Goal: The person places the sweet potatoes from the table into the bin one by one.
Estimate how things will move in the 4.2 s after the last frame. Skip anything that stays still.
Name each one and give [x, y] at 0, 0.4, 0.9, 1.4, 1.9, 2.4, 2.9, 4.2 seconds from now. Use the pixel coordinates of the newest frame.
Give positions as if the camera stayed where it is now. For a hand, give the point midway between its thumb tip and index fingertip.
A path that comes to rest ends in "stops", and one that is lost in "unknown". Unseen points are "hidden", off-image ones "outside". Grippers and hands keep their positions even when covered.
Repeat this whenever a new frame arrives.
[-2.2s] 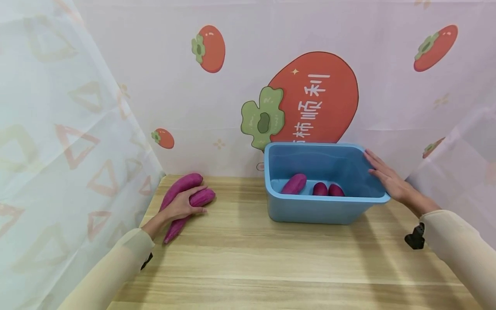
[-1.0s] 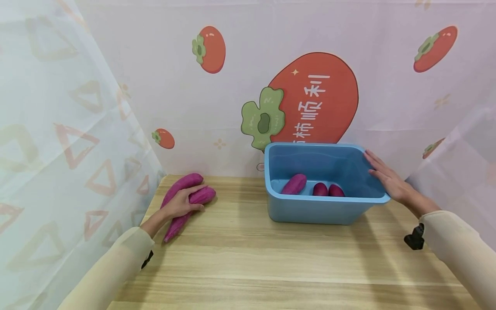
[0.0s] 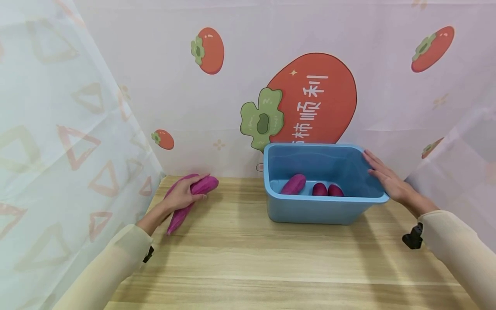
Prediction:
long purple sweet potato: [189, 201] [190, 199] [192, 195] [196, 191] [200, 184] [205, 177] [214, 169] [236, 155]
left hand: [206, 186] [208, 183] [210, 178] [216, 174] [220, 167] [226, 160] [233, 152] [258, 138]

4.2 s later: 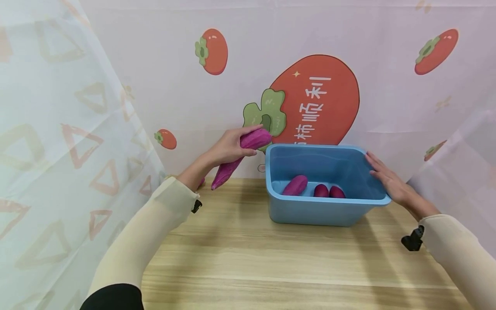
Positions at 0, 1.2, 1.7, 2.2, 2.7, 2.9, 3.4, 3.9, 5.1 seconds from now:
long purple sweet potato: [239, 156] [269, 150] [279, 149] [283, 150] [291, 153] [292, 155] [293, 159] [293, 179] [293, 179]
left hand: [260, 139] [292, 134] [301, 134] [303, 133] [310, 138] [312, 139] [313, 142] [315, 141] [305, 145]

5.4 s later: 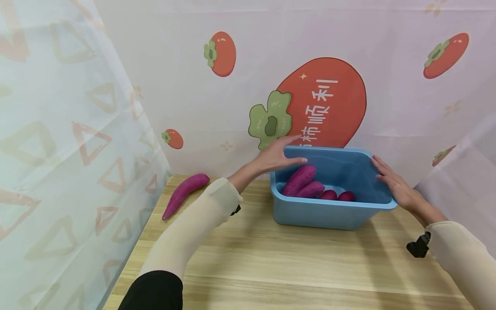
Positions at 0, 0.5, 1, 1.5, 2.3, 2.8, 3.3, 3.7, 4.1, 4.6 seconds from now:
left hand: [304, 148] [295, 149] [287, 150] [280, 151] [270, 154] [263, 157] [251, 160] [243, 162] [235, 166] [228, 167]

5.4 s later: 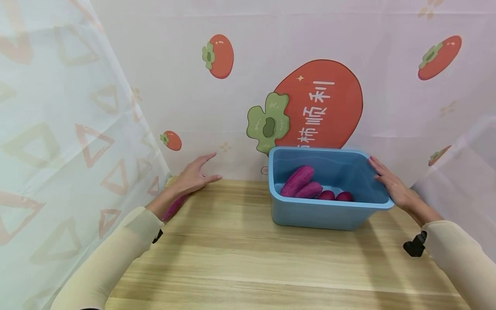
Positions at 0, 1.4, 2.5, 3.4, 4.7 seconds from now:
left hand: [218, 165] [204, 171] [198, 180] [198, 185] [195, 185]

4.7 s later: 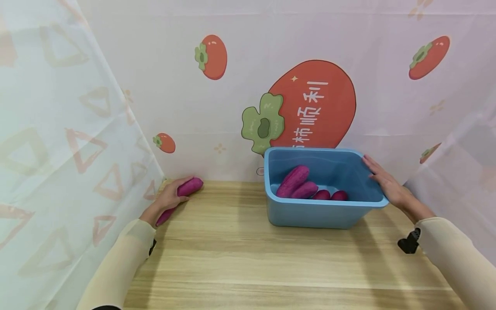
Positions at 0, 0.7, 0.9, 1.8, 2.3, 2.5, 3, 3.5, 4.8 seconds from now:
long curved purple sweet potato: [174, 197] [175, 197] [175, 197] [180, 193] [183, 189] [185, 188] [191, 183] [195, 180] [205, 170]
left hand: [189, 188] [190, 188] [190, 187] [194, 183] [197, 179] [199, 177] [207, 173] [211, 170] [222, 160]

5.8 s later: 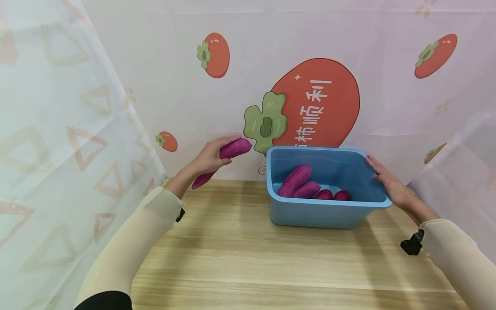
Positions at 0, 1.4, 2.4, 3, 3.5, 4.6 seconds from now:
long curved purple sweet potato: [219, 158] [238, 149] [256, 148] [267, 149] [279, 152] [301, 158]
left hand: [236, 149] [258, 140] [279, 139] [290, 141] [301, 145] [325, 152]

